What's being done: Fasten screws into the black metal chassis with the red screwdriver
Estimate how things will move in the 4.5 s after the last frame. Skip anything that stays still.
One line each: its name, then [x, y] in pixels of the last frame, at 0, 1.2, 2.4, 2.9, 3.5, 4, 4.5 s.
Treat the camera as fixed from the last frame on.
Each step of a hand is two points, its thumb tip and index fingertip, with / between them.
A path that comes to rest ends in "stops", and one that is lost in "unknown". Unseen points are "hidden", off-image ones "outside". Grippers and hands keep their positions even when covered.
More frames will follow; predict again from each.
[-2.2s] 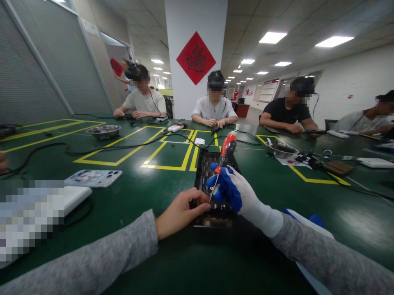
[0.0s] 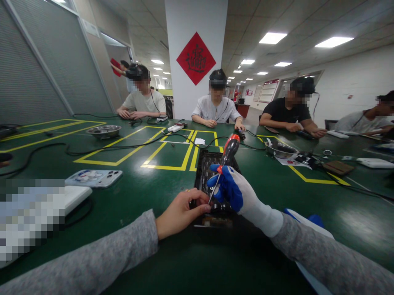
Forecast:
left hand: [211, 207]/[210, 208] [211, 207]/[208, 207] [211, 207]/[208, 208] [212, 208]/[209, 206] [212, 209]/[208, 209] [212, 209]/[213, 200] [211, 206]/[211, 205]

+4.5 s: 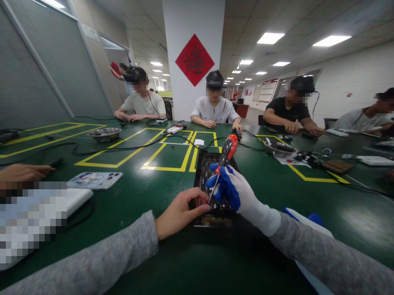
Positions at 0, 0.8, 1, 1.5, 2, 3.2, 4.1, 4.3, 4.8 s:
red and black screwdriver: [222, 164] [223, 165] [221, 165] [221, 165] [222, 164] [222, 165] [223, 167] [222, 166] [242, 143]
left hand: [209, 206]/[209, 205] [209, 206]/[209, 209] [208, 206]/[211, 209] [207, 205]/[211, 209] [208, 206]/[210, 210] [208, 205]/[210, 210] [208, 207]/[210, 209] [208, 205]/[212, 208] [199, 177]/[199, 177]
right hand: [223, 167]/[213, 167] [223, 167]/[213, 168] [222, 168]/[212, 168] [221, 168]/[212, 169] [222, 168]/[212, 169] [223, 168]/[213, 169] [223, 168]/[213, 169] [223, 168]/[214, 169] [240, 145]/[232, 146]

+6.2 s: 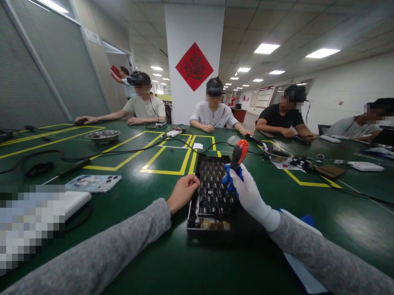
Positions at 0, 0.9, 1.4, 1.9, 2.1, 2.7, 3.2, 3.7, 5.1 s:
red and black screwdriver: [233, 170] [239, 166] [239, 168] [237, 170] [237, 170] [237, 170] [234, 171] [237, 168] [240, 181]
left hand: [196, 185]/[198, 187] [207, 192]/[207, 188] [205, 190]/[205, 189] [204, 191]/[204, 191] [204, 191]/[204, 191] [204, 191]/[204, 191] [204, 192]/[204, 192] [209, 192]/[207, 187] [212, 194]/[220, 213]
right hand: [231, 170]/[227, 169] [237, 166]/[230, 163] [237, 168]/[230, 163] [233, 172]/[226, 164] [232, 173]/[226, 165] [232, 173]/[226, 165] [229, 174]/[224, 168] [234, 171]/[228, 166] [239, 184]/[229, 179]

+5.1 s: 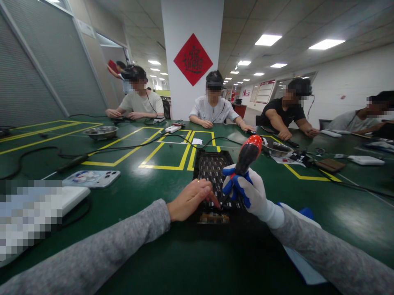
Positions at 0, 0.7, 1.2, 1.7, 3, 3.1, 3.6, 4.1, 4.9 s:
red and black screwdriver: [238, 174] [237, 175] [241, 167] [237, 167] [238, 159] [237, 159] [232, 161] [227, 163] [235, 161]
left hand: [210, 187]/[219, 206] [212, 188]/[220, 207] [211, 188]/[220, 206] [207, 183]/[196, 202] [228, 191]/[226, 200] [229, 192]/[226, 200] [225, 200]/[221, 201] [220, 195]/[224, 200] [224, 200]/[220, 199]
right hand: [237, 176]/[227, 171] [237, 176]/[227, 171] [240, 165]/[231, 164] [243, 157]/[234, 161] [235, 160]/[223, 161] [237, 158]/[224, 161] [234, 162]/[224, 161] [231, 166]/[226, 166] [235, 164]/[225, 160]

